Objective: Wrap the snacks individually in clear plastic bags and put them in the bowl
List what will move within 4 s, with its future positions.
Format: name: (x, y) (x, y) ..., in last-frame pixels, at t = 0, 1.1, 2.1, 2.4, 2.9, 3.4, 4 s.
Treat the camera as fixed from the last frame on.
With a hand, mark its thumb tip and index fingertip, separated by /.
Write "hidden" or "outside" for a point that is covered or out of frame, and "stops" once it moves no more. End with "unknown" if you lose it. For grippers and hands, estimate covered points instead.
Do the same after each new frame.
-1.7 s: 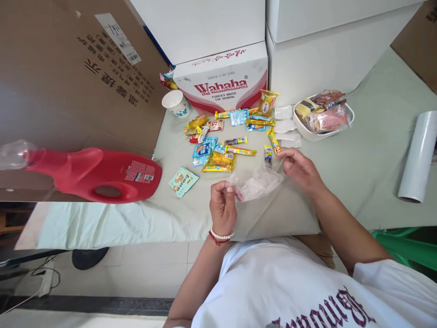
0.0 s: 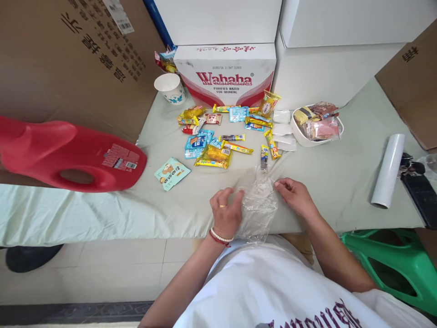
clear plastic wrap sheet: (258, 202) (265, 203) (250, 210) (246, 202) (245, 190) (247, 188) (240, 195)
left hand: (237, 200)/(241, 192) (249, 202)/(258, 198) (244, 189)/(242, 191) (212, 185)/(209, 191) (209, 185)/(204, 177) (212, 203)/(212, 214) (216, 220)/(227, 196)
right hand: (275, 183)/(275, 187) (270, 179)/(271, 180) (250, 192)/(254, 191) (271, 183)/(277, 184) (266, 165)/(266, 167) (275, 164)/(275, 166) (240, 194)/(232, 173)

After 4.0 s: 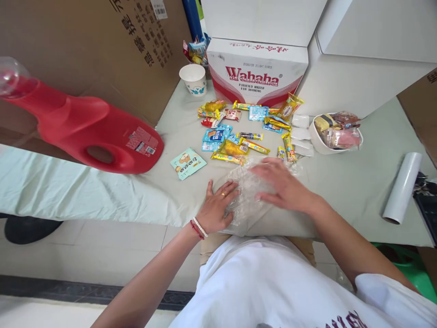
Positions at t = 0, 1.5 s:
clear plastic wrap sheet: (256, 193) (264, 197)
right hand: (261, 191)/(254, 170) (313, 228)/(303, 225)

